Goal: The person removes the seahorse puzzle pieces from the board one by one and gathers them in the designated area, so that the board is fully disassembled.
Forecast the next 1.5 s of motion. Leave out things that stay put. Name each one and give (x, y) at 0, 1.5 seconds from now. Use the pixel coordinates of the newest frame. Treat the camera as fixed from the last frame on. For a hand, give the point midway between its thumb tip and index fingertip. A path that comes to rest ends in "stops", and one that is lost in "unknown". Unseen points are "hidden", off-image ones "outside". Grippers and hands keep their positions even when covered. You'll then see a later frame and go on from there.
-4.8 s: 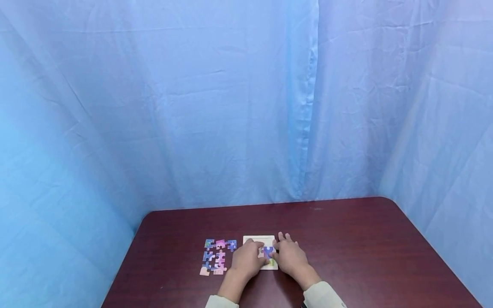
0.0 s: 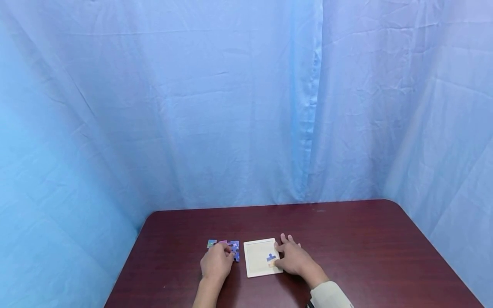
left hand: (236, 252) (272, 256)

